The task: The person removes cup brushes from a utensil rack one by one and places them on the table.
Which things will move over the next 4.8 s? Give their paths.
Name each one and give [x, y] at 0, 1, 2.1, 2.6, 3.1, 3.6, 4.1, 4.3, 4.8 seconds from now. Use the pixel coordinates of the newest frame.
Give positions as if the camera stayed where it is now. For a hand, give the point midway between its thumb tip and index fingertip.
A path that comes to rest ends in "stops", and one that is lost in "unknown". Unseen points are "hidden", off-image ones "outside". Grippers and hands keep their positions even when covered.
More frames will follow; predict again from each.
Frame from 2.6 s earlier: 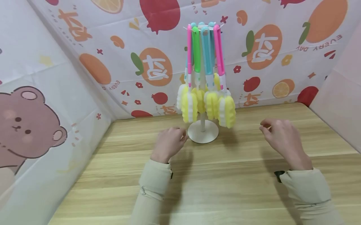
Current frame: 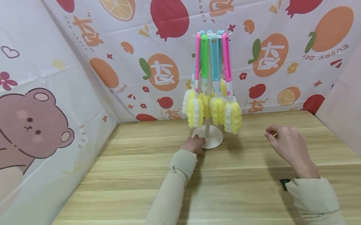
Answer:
right hand: [259, 134] [251, 119] [238, 104] [235, 101] [231, 98] [227, 97] [225, 97] [224, 97] [222, 95]

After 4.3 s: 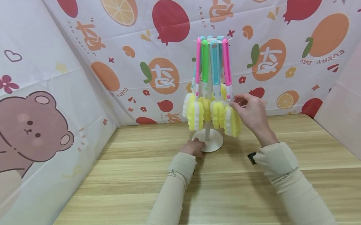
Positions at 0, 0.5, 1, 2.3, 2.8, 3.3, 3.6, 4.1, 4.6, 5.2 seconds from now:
pink-handled yellow sponge cup brush: [229, 88] [229, 88] [229, 88] [234, 87] [236, 88] [240, 91] [241, 93] [243, 95] [245, 98] [248, 100]
right hand: [224, 100] [222, 99] [222, 99] [227, 98] [229, 100] [232, 102] [234, 104] [236, 105] [239, 107] [243, 108]

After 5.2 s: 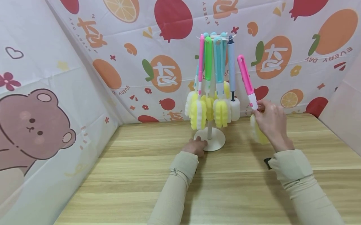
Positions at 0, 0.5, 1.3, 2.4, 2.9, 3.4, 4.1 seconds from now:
pink-handled yellow sponge cup brush: [252, 99] [256, 100] [260, 107] [267, 113] [269, 116] [270, 118] [273, 123]
right hand: [247, 107] [251, 107] [257, 110] [264, 116] [266, 119] [268, 121] [272, 127]

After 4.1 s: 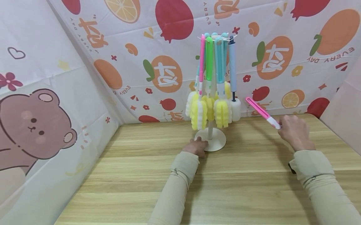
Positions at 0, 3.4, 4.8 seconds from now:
pink-handled yellow sponge cup brush: [274, 123] [282, 140] [282, 140]

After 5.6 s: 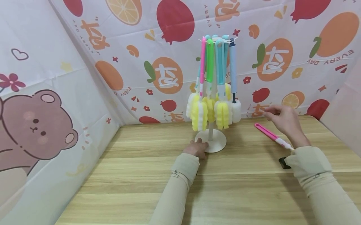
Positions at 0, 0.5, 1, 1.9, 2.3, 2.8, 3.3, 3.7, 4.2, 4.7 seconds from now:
right hand: [255, 112] [250, 110] [247, 106] [242, 100] [239, 99] [236, 97] [235, 94] [232, 93] [229, 93] [227, 91]

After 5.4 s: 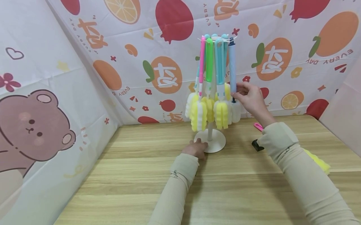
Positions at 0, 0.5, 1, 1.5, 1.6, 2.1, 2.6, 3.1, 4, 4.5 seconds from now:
pale blue-handled white sponge cup brush: [233, 80] [233, 80] [234, 80] [238, 78] [238, 79] [238, 81] [241, 82] [242, 85] [243, 93] [245, 95]
right hand: [224, 89] [224, 90] [225, 88] [228, 87] [228, 87] [229, 89] [231, 90] [232, 93] [233, 99] [235, 101]

